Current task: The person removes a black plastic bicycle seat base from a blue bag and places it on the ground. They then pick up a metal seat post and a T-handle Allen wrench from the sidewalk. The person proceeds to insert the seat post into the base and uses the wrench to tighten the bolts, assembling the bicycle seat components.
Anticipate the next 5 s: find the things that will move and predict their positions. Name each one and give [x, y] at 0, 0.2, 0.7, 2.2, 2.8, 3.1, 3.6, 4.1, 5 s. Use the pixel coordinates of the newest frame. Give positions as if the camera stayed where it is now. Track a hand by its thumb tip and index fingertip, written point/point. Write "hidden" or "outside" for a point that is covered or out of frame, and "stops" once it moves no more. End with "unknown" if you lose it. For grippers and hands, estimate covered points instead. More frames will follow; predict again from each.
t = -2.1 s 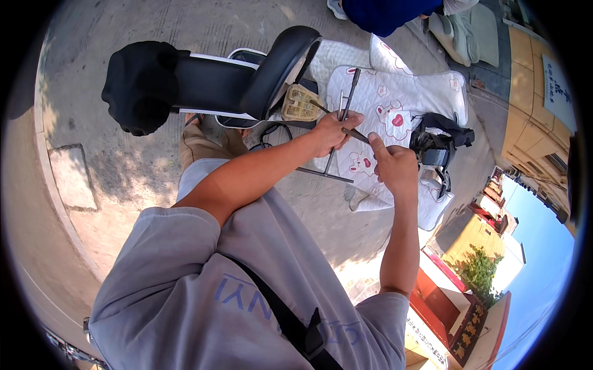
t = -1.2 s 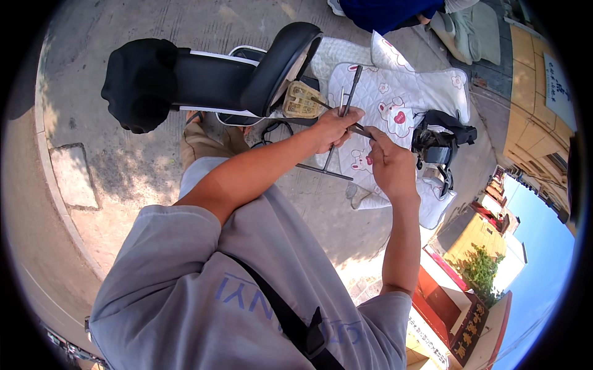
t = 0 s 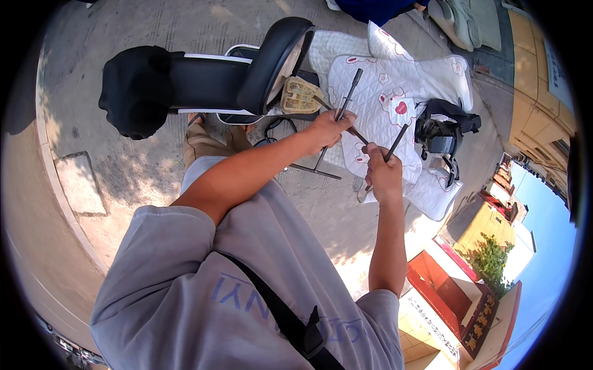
dark T-handle socket wrench: [357, 134] [353, 139] [352, 135] [352, 122] [342, 121] [339, 123] [348, 131] [346, 116] [353, 120]
dark T-handle socket wrench: [335, 122] [331, 128] [329, 125] [329, 115] [325, 116] [325, 115] [329, 120] [327, 113] [327, 115]
silver L-shaped Allen key: [339, 111] [335, 113] [332, 109] [326, 98] [324, 97] hidden hidden hidden hidden
left hand: [354, 120]/[356, 122] [348, 124]/[348, 129] [345, 119]/[346, 125] [345, 109]/[349, 114] [340, 111]/[345, 116] [339, 114]/[345, 119] [343, 116]/[348, 120] [347, 109]/[352, 113] [350, 113]/[351, 117]
right hand: [372, 145]/[364, 155] [366, 147]/[359, 156] [364, 142]/[358, 151] [386, 129]/[374, 125] [349, 122]/[339, 119] [363, 137]/[351, 132] [364, 125]/[352, 119] [371, 136]/[359, 122] [367, 131]/[367, 135]

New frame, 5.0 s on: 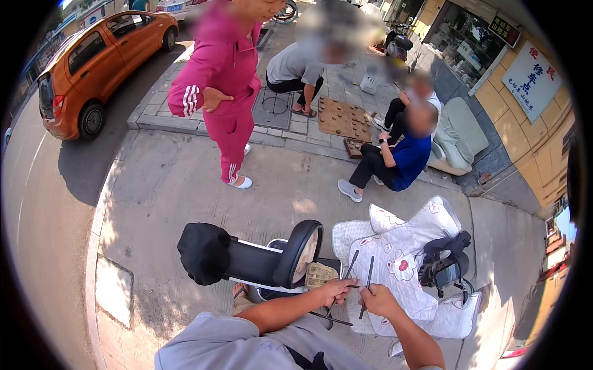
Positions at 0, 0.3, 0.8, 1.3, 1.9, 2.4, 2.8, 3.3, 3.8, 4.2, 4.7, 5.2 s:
dark T-handle socket wrench: [357, 286] [351, 289] [358, 292] [357, 288] [357, 290] [357, 291] [357, 297] [354, 299] [356, 299] [358, 298] [352, 289] [352, 288]
left hand: [356, 282]/[358, 285] [351, 282]/[347, 289] [358, 285]/[360, 291] [359, 281]/[361, 287] [359, 283]/[362, 287] [357, 283]/[359, 286] [357, 285]/[359, 291] [356, 287]/[353, 294] [357, 287]/[353, 296] [355, 287]/[353, 295] [350, 283]/[353, 287] [350, 281]/[351, 283]
right hand: [364, 290]/[367, 293] [357, 295]/[362, 296] [371, 292]/[389, 286] [370, 297]/[361, 289] [369, 297]/[362, 291] [367, 295]/[374, 297] [379, 297]/[371, 296] [362, 306]/[363, 303] [369, 311]/[368, 302] [367, 305]/[367, 306] [369, 292]/[357, 285] [372, 305]/[357, 304]

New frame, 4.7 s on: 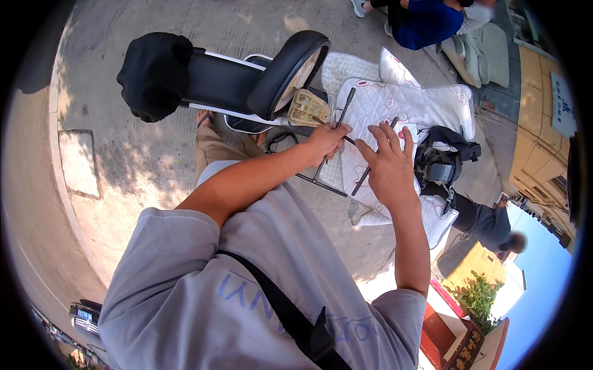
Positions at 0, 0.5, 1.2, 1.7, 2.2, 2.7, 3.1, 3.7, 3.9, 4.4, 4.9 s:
dark T-handle socket wrench: [351, 141] [354, 139] [353, 155] [355, 181] [322, 146] [306, 113] [314, 115] stops
dark T-handle socket wrench: [333, 137] [333, 135] [339, 145] [343, 167] [307, 156] [289, 144] [294, 148] [304, 154] [302, 153] [312, 157] [305, 156]
silver L-shaped Allen key: hidden [331, 114] [341, 125] [318, 134] [294, 144] [266, 142] [280, 137] [297, 164] [297, 165] [309, 166] [312, 169]
silver L-shaped Allen key: hidden hidden hidden hidden hidden [270, 139] [283, 138] [288, 174] [288, 170] [301, 173] [307, 153]
left hand: [348, 129]/[349, 135] [350, 127]/[350, 131] [352, 142]/[356, 144] [358, 169]/[360, 172] [307, 153]/[305, 159] [281, 146]/[280, 153] [292, 144]/[290, 154] [296, 159]/[296, 162] [300, 158]/[298, 165] [308, 162]/[303, 168] [303, 158]/[299, 166]
right hand: [379, 156]/[367, 140] [380, 177]/[364, 169] [378, 181]/[367, 166] [363, 196]/[357, 194] [324, 158]/[318, 155] [300, 135]/[295, 136] [311, 152]/[308, 148] [311, 153]/[302, 157] [312, 154]/[305, 157] [322, 151]/[316, 150] [318, 155]/[311, 157]

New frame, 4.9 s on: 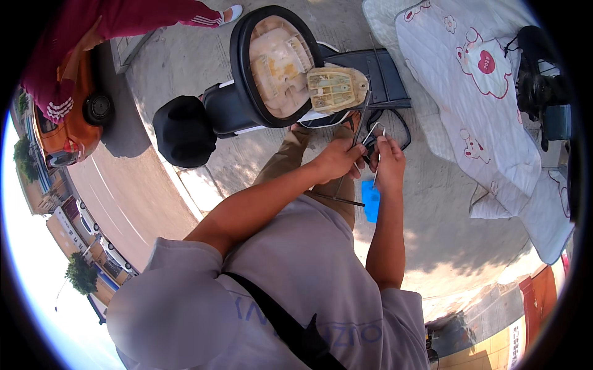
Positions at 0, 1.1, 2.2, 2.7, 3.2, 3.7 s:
dark T-handle socket wrench: [353, 148] [375, 74] [355, 84] hidden hidden hidden
silver L-shaped Allen key: [379, 157] [302, 159] [363, 134] [361, 114] [344, 114] [356, 106]
silver L-shaped Allen key: [367, 139] [372, 65] hidden hidden hidden hidden
left hand: [362, 147]/[363, 158] [311, 164]/[312, 160] [340, 112]/[351, 117] [348, 100]/[359, 106] [333, 97]/[346, 98] [337, 95]/[350, 97]
right hand: [382, 138]/[374, 142] [371, 67]/[373, 72] [378, 152]/[381, 157] [360, 122]/[366, 116] [327, 120]/[338, 112] [357, 107]/[349, 84]

